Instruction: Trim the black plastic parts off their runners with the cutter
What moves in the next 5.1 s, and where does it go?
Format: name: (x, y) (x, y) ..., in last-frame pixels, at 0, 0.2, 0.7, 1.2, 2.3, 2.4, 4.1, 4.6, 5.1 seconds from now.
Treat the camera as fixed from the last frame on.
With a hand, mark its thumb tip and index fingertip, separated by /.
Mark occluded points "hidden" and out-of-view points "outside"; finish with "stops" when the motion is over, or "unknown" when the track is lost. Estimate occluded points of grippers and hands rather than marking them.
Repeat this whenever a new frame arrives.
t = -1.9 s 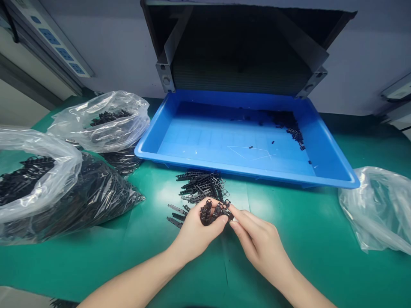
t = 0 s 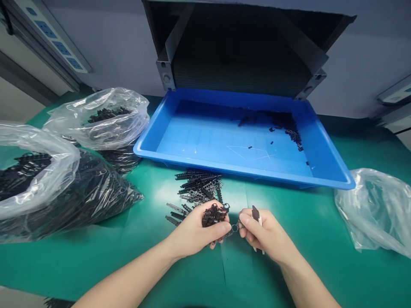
black plastic runner with parts: (234, 228) (233, 228) (230, 227) (233, 223) (226, 214) (226, 214) hidden hidden hidden
left hand: (232, 222)/(225, 223) (234, 221)/(227, 227) (233, 224)/(229, 238) (236, 232)/(230, 228) (226, 218)/(226, 217) (226, 218)/(225, 219) (218, 215)/(219, 228) unknown
right hand: (236, 212)/(245, 234) (234, 212)/(243, 235) (229, 217)/(241, 240) (239, 213)/(239, 226) (234, 228)/(223, 212) (233, 229)/(223, 211) unknown

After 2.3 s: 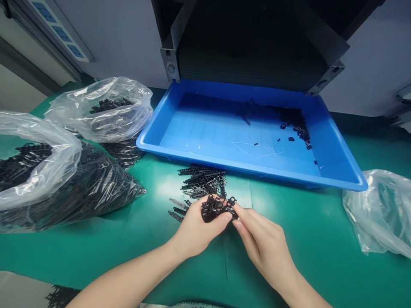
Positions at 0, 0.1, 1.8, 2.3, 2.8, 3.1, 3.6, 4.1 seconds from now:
small white-handled cutter: hidden hidden hidden hidden (261, 221) (268, 227) (248, 212) hidden
black plastic runner with parts: hidden hidden hidden hidden (228, 216) (238, 216) (231, 209) (232, 210)
left hand: (230, 212)/(229, 210) (229, 212)/(228, 213) (222, 208)/(222, 220) unknown

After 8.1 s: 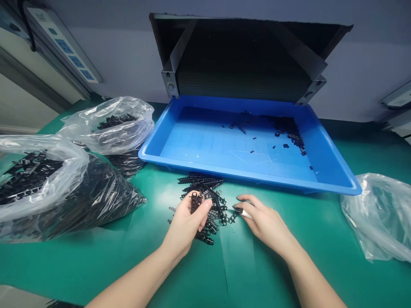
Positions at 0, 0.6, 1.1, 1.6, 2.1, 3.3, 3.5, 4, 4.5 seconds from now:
small white-handled cutter: (245, 213) (247, 227) (238, 218) (235, 219) (233, 219) hidden hidden (246, 212) (231, 215)
bunch of black plastic parts: (196, 204) (211, 218) (211, 211) (213, 217) (213, 217) (213, 212) (215, 213) (216, 210) (186, 183)
left hand: (209, 196)/(201, 208) (230, 215)/(226, 223) (222, 208)/(223, 207) (224, 215)/(225, 212) (224, 214)/(224, 213) (223, 208)/(222, 209) (224, 210)/(224, 209) (224, 210)/(223, 208) (197, 181)/(193, 179)
right hand: (246, 212)/(238, 209) (227, 226)/(232, 228) (237, 220)/(225, 204) (235, 222)/(225, 208) (235, 222)/(223, 207) (232, 219)/(222, 204) (234, 218)/(223, 206) (238, 212)/(234, 197) (222, 214)/(228, 215)

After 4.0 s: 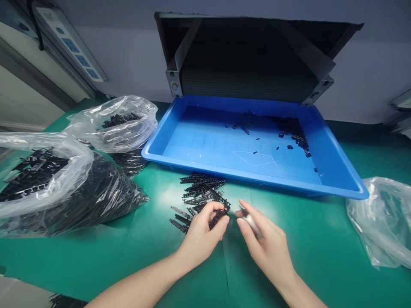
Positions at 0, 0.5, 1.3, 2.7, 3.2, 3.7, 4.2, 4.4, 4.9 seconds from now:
small white-handled cutter: (250, 222) (234, 222) (255, 230) (238, 221) (237, 217) (260, 224) (259, 218) (244, 219) (242, 222)
bunch of black plastic parts: (217, 217) (185, 187) (221, 225) (214, 212) (198, 197) (219, 218) (218, 214) (216, 210) (218, 214)
black plastic runner with parts: hidden (219, 217) (235, 230) (228, 213) hidden hidden hidden hidden hidden
black plastic runner with parts: hidden hidden hidden hidden (220, 211) (236, 218) (238, 209) (233, 209) (234, 213)
left hand: (226, 217)/(225, 215) (197, 185)/(193, 182) (238, 246)/(230, 233) (225, 214)/(221, 214) (213, 198)/(203, 202) (232, 222)/(221, 225) (234, 219)/(234, 212) (232, 215)/(230, 209) (232, 218)/(231, 212)
right hand: (242, 220)/(238, 204) (224, 221)/(230, 222) (243, 230)/(237, 228) (239, 223)/(230, 208) (231, 217)/(229, 213) (245, 219)/(243, 220) (250, 215)/(242, 202) (246, 222)/(232, 207) (244, 224)/(233, 209)

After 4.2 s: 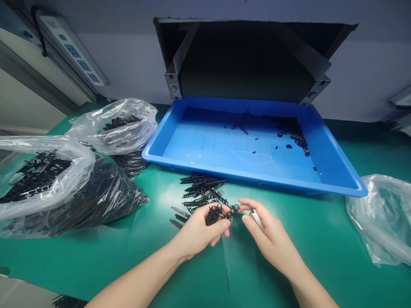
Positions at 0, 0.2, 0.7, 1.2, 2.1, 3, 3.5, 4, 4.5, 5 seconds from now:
small white-handled cutter: (255, 218) (239, 219) (237, 222) (236, 223) (247, 223) (242, 221) (240, 224) (240, 219) (240, 215) (250, 222)
bunch of black plastic parts: (214, 215) (211, 211) (214, 215) (214, 215) (197, 197) (210, 209) (213, 212) (213, 212) (192, 194) (210, 204)
black plastic runner with parts: hidden hidden hidden hidden (222, 218) (230, 212) (232, 215) (232, 214) hidden hidden
black plastic runner with parts: hidden hidden hidden hidden hidden hidden hidden hidden (223, 210) (229, 219)
left hand: (229, 219)/(230, 212) (227, 215)/(226, 209) (227, 219)/(227, 213) (231, 216)/(224, 216) (213, 197)/(206, 200) (229, 212)/(225, 210) (229, 216)/(227, 213) (229, 216)/(226, 213) (206, 190)/(203, 189) (227, 213)/(220, 210)
right hand: (246, 215)/(238, 202) (242, 222)/(228, 208) (240, 224)/(228, 209) (240, 226)/(228, 212) (237, 223)/(233, 221) (243, 223)/(229, 209) (242, 225)/(229, 211) (242, 223)/(231, 209) (231, 219)/(231, 211) (242, 219)/(233, 215)

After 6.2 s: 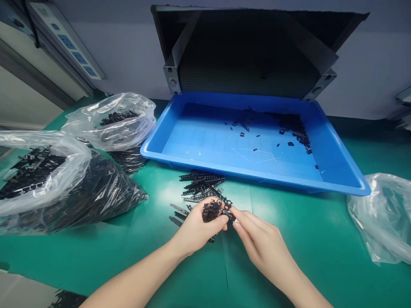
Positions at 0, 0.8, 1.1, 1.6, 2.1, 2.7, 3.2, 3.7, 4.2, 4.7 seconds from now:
small white-handled cutter: (235, 221) (236, 218) (236, 218) (229, 226) (268, 220) (250, 232) (244, 222) (243, 224) hidden hidden
bunch of black plastic parts: (211, 211) (213, 212) (205, 203) (182, 187) (189, 191) (214, 211) (216, 212) (217, 214) (218, 217) (218, 213)
black plastic runner with parts: hidden hidden hidden (213, 218) (229, 205) (228, 227) (236, 212) stops
left hand: (227, 215)/(225, 212) (227, 215)/(223, 221) (221, 203)/(216, 201) (196, 177)/(195, 180) (205, 189)/(203, 199) (231, 215)/(224, 213) (231, 215)/(227, 219) stops
right hand: (238, 223)/(225, 209) (238, 224)/(225, 207) (238, 220)/(229, 204) (224, 227)/(222, 223) (249, 209)/(249, 213) (228, 231)/(234, 240) (244, 224)/(233, 208) (244, 226)/(234, 212) stops

